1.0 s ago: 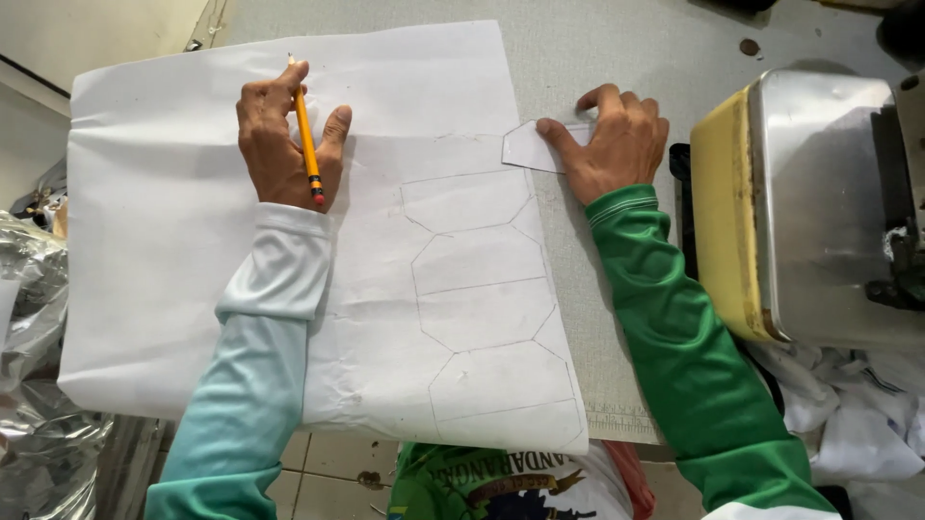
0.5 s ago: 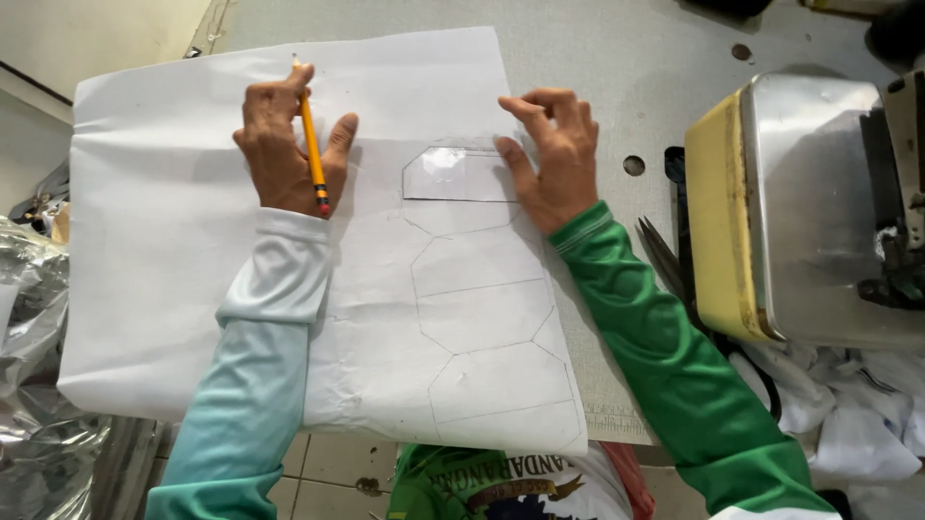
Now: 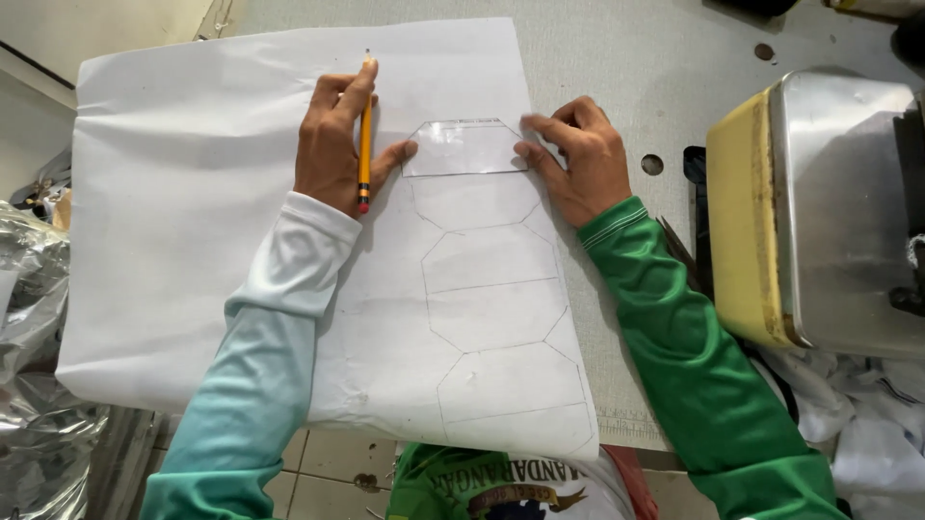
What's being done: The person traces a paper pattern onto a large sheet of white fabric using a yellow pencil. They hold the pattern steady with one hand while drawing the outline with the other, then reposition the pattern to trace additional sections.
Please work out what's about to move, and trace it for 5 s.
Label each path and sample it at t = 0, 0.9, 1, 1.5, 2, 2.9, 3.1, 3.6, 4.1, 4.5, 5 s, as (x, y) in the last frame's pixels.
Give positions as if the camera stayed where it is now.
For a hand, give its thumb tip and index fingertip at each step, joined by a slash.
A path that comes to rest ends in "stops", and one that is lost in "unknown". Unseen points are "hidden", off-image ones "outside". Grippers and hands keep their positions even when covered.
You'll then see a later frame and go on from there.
yellow pencil: (366, 137) (407, 176) (403, 176) (402, 173) (403, 173) stops
small paper pattern piece: (465, 149) (504, 212) (505, 208) (505, 204) (511, 205) stops
large white fabric sheet: (318, 234) (337, 245) (337, 238) (339, 229) stops
left hand: (419, 143)/(370, 59) (456, 206)/(435, 106) (456, 203)/(434, 105) (454, 204)/(431, 106) (456, 206)/(431, 106) (457, 206)/(435, 110) (458, 207)/(435, 110) (456, 205)/(430, 108) (455, 209)/(432, 109) (457, 224)/(433, 112) (457, 219)/(440, 113)
right hand: (519, 142)/(526, 124) (564, 213)/(557, 199) (571, 198)/(555, 177) (555, 208)/(549, 189) (578, 199)/(553, 192) (579, 205)/(556, 192) (578, 204)/(556, 193) (570, 207)/(551, 195) (572, 209)/(551, 196) stops

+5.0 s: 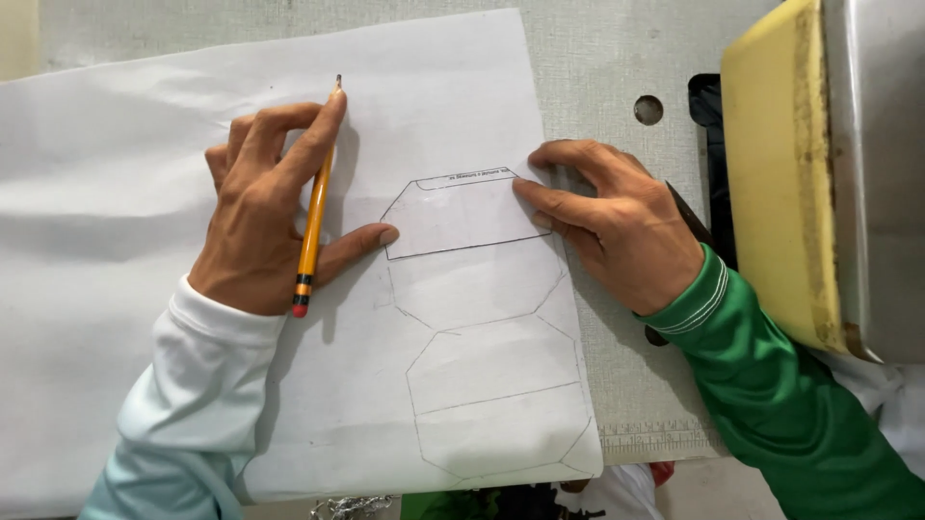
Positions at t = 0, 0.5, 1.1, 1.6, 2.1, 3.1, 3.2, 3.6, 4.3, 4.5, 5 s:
yellow pencil: (318, 199) (368, 240) (384, 268) (372, 267) (376, 270) (446, 279) (445, 278) (452, 280) (449, 280) (442, 265) (499, 207)
left hand: (399, 236)/(342, 100) (383, 211)/(417, 160) (398, 228)/(454, 197) (395, 235)/(446, 201) (401, 238)/(450, 202) (443, 287)/(488, 224) (493, 294)/(489, 227) (520, 320)/(500, 229) (530, 334)/(500, 227) stops
right hand: (553, 195)/(520, 186) (555, 192)/(519, 183) (554, 194)/(518, 186) (553, 195)/(517, 186) (552, 194)/(519, 187) (556, 194)/(521, 187) (554, 193)/(520, 187) (551, 197)/(519, 189) (558, 184)/(507, 170) (567, 173)/(519, 160) (571, 171)/(566, 181)

